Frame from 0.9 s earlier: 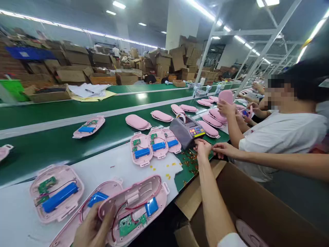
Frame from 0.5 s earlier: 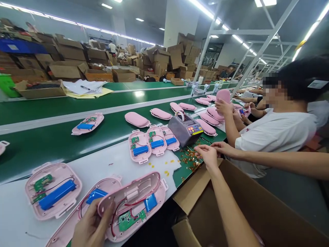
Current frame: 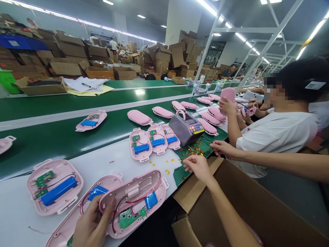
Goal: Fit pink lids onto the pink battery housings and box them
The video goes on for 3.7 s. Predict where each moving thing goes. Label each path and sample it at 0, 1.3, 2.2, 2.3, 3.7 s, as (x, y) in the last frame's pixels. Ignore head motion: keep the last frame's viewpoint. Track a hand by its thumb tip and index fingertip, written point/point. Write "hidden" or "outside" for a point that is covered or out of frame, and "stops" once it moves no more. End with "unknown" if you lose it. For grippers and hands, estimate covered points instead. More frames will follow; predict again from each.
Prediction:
pink oval lid: (131, 190) (129, 189) (122, 200) (122, 200) (125, 192)
pink battery housing: (138, 211) (136, 211) (140, 224) (140, 224) (138, 210)
left hand: (117, 201)/(114, 199) (114, 200)/(111, 200) (118, 202)/(124, 194) (119, 203)/(124, 194) (114, 199)/(111, 190)
right hand: (185, 160)/(184, 163) (195, 138)/(194, 139) (121, 194)/(124, 195) (122, 193)/(125, 194) (180, 174)/(176, 173)

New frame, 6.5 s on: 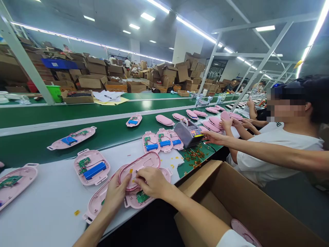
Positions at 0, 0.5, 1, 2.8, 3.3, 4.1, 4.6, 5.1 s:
pink oval lid: (140, 169) (145, 172) (140, 172) (131, 131) stops
pink battery housing: (147, 193) (147, 193) (145, 196) (131, 137) stops
pink oval lid: hidden hidden hidden hidden hidden (165, 177) (176, 174) (166, 174)
pink battery housing: hidden hidden hidden hidden hidden (145, 183) (147, 196) (144, 197)
pink battery housing: (73, 139) (73, 139) (73, 139) (86, 139) (93, 136) (102, 133) stops
right hand: (135, 182)/(137, 182) (139, 182)/(140, 186) (135, 182)/(143, 183) (198, 141)/(195, 142) (196, 137)/(194, 139) (170, 159)/(170, 160) (188, 171)/(186, 159) (179, 169)/(177, 158)

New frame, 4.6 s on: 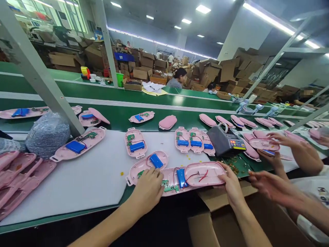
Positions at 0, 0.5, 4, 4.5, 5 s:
pink oval lid: (205, 174) (196, 169) hidden hidden hidden
pink battery housing: (172, 181) (171, 180) (180, 178) stops
left hand: (164, 186)/(164, 183) (156, 174)/(156, 175) unknown
right hand: (221, 177)/(219, 164) (211, 171)/(210, 159) (251, 141)/(248, 142) (240, 144)/(234, 146) (238, 147)/(235, 148)

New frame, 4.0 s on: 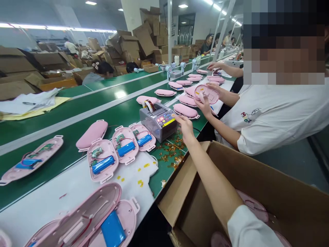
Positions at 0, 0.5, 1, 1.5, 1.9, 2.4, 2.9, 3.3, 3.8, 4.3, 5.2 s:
pink oval lid: hidden hidden hidden outside (70, 237) outside outside outside outside outside (74, 238)
right hand: (177, 116)/(178, 117) (170, 126)/(168, 132) (170, 131)/(169, 132) outside outside outside outside outside outside outside (171, 117)/(172, 116)

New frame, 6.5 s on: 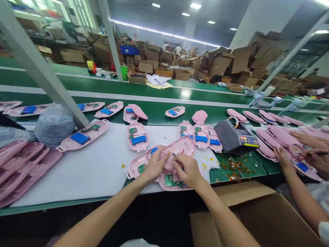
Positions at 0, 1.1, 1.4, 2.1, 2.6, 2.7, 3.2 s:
pink oval lid: (177, 152) (165, 171) (183, 137) (162, 107) (155, 104) (158, 107) (158, 107)
pink battery housing: (176, 180) (166, 181) (181, 144) (163, 114) (156, 109) (159, 112) (159, 112)
pink oval lid: (138, 111) (138, 111) (140, 112) (153, 119) (149, 117) (158, 127) (195, 160)
pink battery housing: (130, 115) (130, 115) (131, 118) (153, 127) (153, 128) (162, 142) (193, 184)
left hand: (169, 151)/(169, 147) (153, 172)/(169, 166) (142, 108)/(140, 108) (149, 109)/(146, 109) (139, 105)/(138, 105) (144, 110)/(142, 109) (178, 178)/(175, 160)
right hand: (174, 162)/(174, 166) (173, 194)/(171, 159) (181, 151)/(187, 129) (157, 111)/(169, 105) (152, 103)/(158, 100) (156, 110)/(157, 103) (190, 172)/(186, 155)

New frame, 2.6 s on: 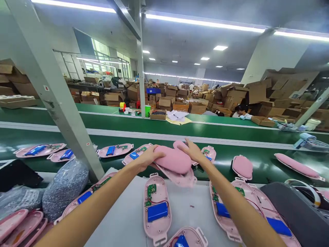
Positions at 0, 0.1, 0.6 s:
pink oval lid: (173, 159) (185, 178) outside
pink battery housing: (177, 176) (193, 207) outside
left hand: (168, 155)/(165, 152) (176, 169)/(172, 162) outside
right hand: (181, 149)/(186, 143) (191, 168)/(189, 153) outside

